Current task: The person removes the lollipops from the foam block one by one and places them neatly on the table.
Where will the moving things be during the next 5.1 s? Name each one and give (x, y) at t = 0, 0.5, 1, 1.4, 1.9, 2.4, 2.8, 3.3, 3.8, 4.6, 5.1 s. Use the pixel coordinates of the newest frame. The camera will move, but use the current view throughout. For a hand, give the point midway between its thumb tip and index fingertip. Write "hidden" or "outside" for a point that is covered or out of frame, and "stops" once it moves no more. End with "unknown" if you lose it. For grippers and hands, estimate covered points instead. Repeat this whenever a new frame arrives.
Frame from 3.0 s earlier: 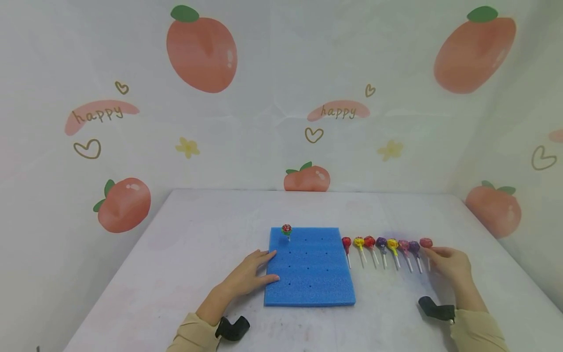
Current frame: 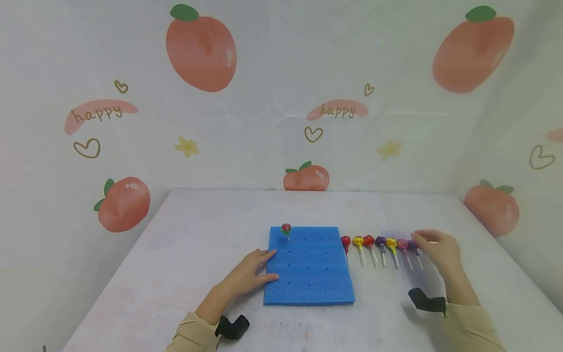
green and red lollipop: (286, 229) (286, 229) (286, 229) (286, 229) (286, 229) (287, 229) (288, 231) (290, 224) (297, 223) (309, 224) (320, 224)
right hand: (415, 234) (370, 228) (326, 233) (302, 238) (288, 237) (284, 237) (283, 237) (286, 231) (292, 231) (305, 232) (317, 232)

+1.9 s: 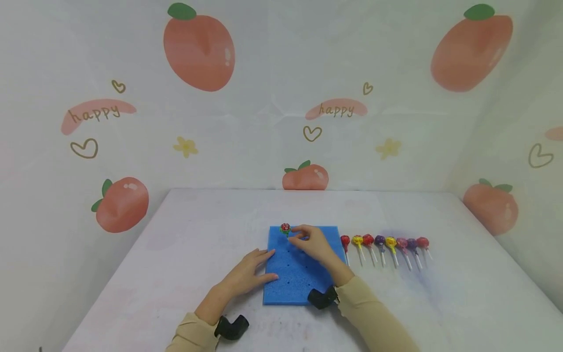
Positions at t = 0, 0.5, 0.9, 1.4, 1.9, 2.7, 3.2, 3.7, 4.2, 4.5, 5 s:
green and red lollipop: (285, 229) (286, 228) (287, 231) (289, 224) (296, 223) (309, 223) (319, 223) (333, 224) (353, 224) (365, 225) (383, 225)
right hand: (287, 237) (283, 236) (282, 237) (285, 230) (291, 230) (304, 232) (316, 232) (329, 232) (348, 232) (360, 233) (379, 233)

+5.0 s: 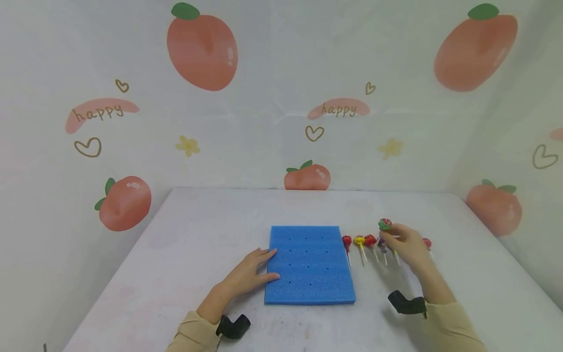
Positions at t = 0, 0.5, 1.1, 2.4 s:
green and red lollipop: (385, 225) (405, 225) (430, 226) (445, 240)
right hand: (381, 233) (401, 233) (428, 234) (447, 248)

